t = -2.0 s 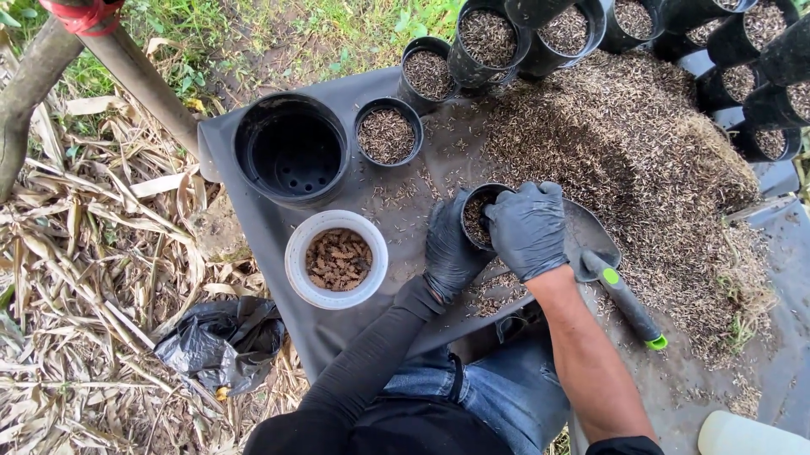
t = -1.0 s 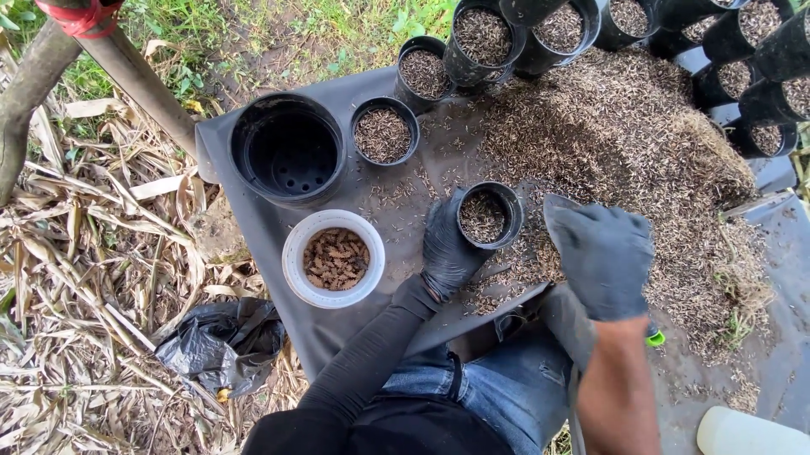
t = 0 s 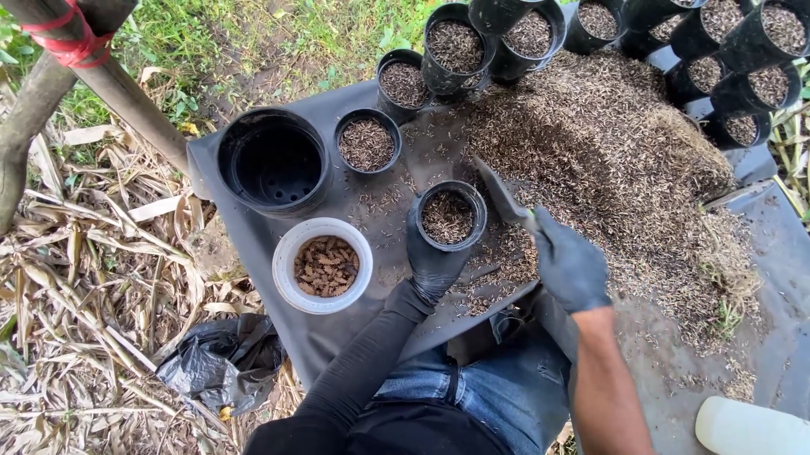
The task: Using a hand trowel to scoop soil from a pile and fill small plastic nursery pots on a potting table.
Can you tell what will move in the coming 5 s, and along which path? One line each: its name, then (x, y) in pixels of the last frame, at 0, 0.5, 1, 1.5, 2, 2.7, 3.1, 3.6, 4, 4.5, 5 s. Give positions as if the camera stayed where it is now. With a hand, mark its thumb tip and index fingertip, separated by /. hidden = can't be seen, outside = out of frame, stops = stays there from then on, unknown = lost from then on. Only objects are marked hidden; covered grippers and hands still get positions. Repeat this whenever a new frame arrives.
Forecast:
hand trowel with gray and green handle: (526, 217) (525, 188) (559, 207) (571, 222) (558, 246) (518, 248) (520, 249) (550, 249) (565, 260) (564, 270) (538, 268)
small black nursery pot: (451, 217) (456, 212) (468, 216) stops
right hand: (534, 238)/(532, 213) (536, 208)/(539, 190) (574, 235)/(584, 212) (593, 245)/(607, 220) (593, 265)/(604, 242) (566, 257)/(582, 242) (572, 261)/(568, 231) (593, 266)/(593, 238) (607, 272)/(609, 247) (607, 283)/(606, 259) (589, 280)/(583, 255)

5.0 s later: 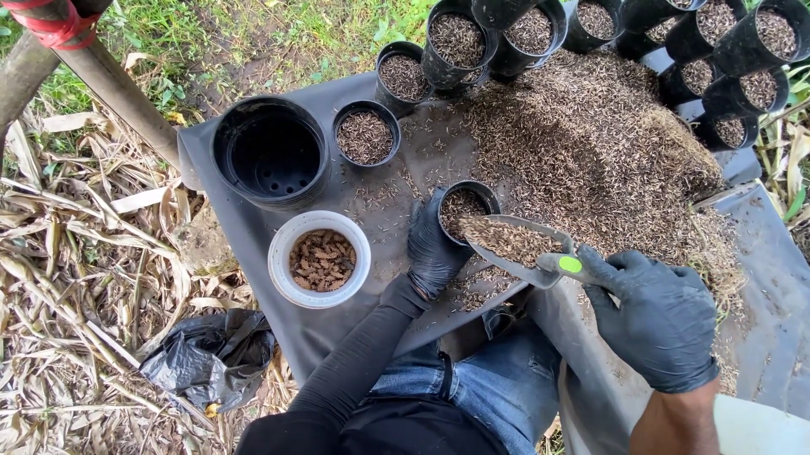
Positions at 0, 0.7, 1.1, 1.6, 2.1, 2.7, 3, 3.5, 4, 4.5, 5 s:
hand trowel with gray and green handle: (553, 262) (572, 246) (584, 268) (562, 264) (562, 259) (576, 267) (556, 248) (573, 254) (559, 253) (575, 260) (622, 228)
right hand: (588, 277)/(582, 252) (601, 263)/(601, 239) (614, 285)/(617, 258) (597, 278)/(605, 263) (598, 271)/(626, 265) (614, 281)/(609, 252) (590, 260)/(593, 234) (607, 266)/(607, 243) (592, 263)/(619, 258) (611, 271)/(635, 260) (641, 234)/(687, 262)

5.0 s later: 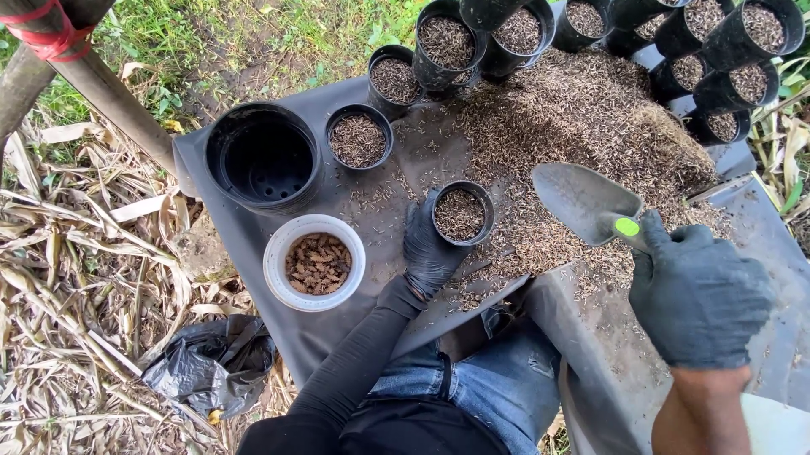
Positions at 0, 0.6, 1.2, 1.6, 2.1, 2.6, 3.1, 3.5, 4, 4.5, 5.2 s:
hand trowel with gray and green handle: (613, 224) (573, 216) (587, 239) (563, 259) (550, 245) (578, 261) (557, 267) (556, 257) (575, 217) stops
left hand: (482, 238)/(435, 191) (478, 234)/(441, 192) (481, 239)/(434, 191) (483, 238)/(433, 191) (483, 237)/(436, 190) (482, 235)/(434, 191) (478, 236)/(435, 190) (480, 240)/(432, 192) (484, 248)/(442, 193) (480, 246)/(443, 193) (474, 240)/(450, 205)
right hand: (631, 229)/(678, 256) (583, 234)/(592, 224) (609, 264)/(623, 235) (593, 280)/(599, 251) (577, 261)/(586, 239) (610, 278)/(616, 254) (590, 283)/(591, 256) (587, 270)/(595, 248) (592, 233)/(607, 213) (588, 249)/(601, 223) (587, 248)/(601, 230)

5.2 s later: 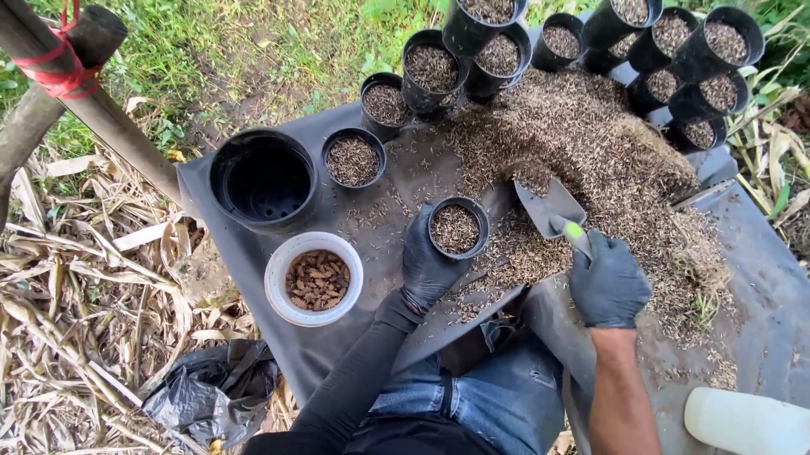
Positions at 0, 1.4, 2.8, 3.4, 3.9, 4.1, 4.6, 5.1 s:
hand trowel with gray and green handle: (566, 226) (553, 271) (561, 249) (553, 252) (566, 259) (576, 238) (580, 247) (561, 264)
left hand: (465, 249)/(441, 215) (472, 248)/(426, 203) (473, 246)/(429, 203) (476, 249)/(430, 203) (474, 249)/(425, 203) (475, 251)/(426, 204) (472, 251)/(428, 205) (475, 244)/(436, 208)
right hand: (576, 252)/(590, 233) (583, 289)/(585, 261) (589, 256)/(594, 245) (575, 264)/(586, 242) (584, 268)/(595, 278) (591, 252)/(603, 249) (600, 270)/(613, 250) (587, 286)/(598, 261)

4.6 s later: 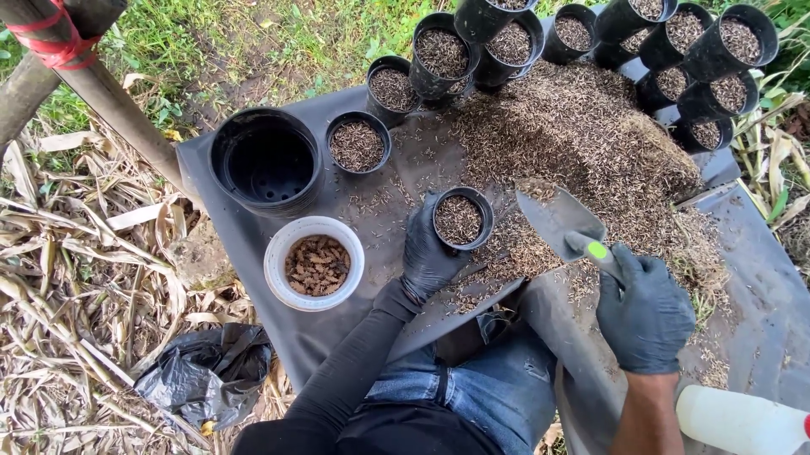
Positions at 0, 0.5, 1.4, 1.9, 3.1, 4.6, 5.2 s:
hand trowel with gray and green handle: (583, 244) (565, 259) (553, 264) (548, 252) (559, 256) (564, 259) (557, 249)
left hand: (476, 244)/(433, 196) (480, 237)/(441, 199) (478, 238)/(445, 198) (480, 239)/(447, 198) (489, 254)/(434, 195) (477, 239)/(429, 195) (475, 240)/(429, 195)
right hand: (603, 268)/(617, 248) (590, 282)/(602, 258) (581, 285)/(589, 265) (579, 255)/(601, 249) (585, 276)/(594, 259) (590, 283)/(604, 259) (587, 273)/(595, 250)

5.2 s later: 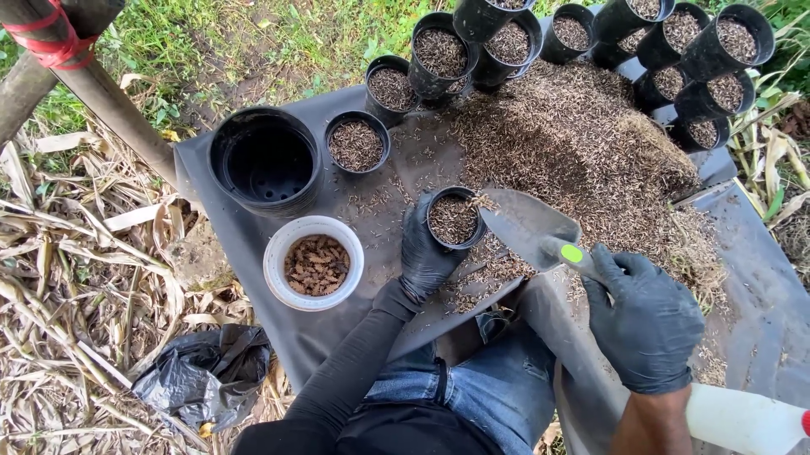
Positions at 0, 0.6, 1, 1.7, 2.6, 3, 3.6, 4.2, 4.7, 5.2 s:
hand trowel with gray and green handle: (557, 248) (578, 244) (561, 252) (553, 261) (551, 263) (572, 260) (567, 230) (585, 243) (559, 267) (538, 264)
left hand: (476, 238)/(429, 193) (475, 244)/(427, 196) (477, 243)/(427, 195) (480, 243)/(427, 195) (487, 253)/(431, 195) (485, 253)/(430, 198) (467, 249)/(453, 206) (486, 255)/(440, 197) (487, 257)/(440, 195) (478, 244)/(448, 197)
right hand: (587, 271)/(595, 249) (597, 267)/(613, 248) (587, 275)/(601, 257) (585, 279)/(605, 266) (576, 285)/(590, 265) (594, 282)/(607, 260) (579, 254)/(591, 238) (602, 269)/(617, 248) (585, 290)/(596, 265) (564, 288)/(572, 263)

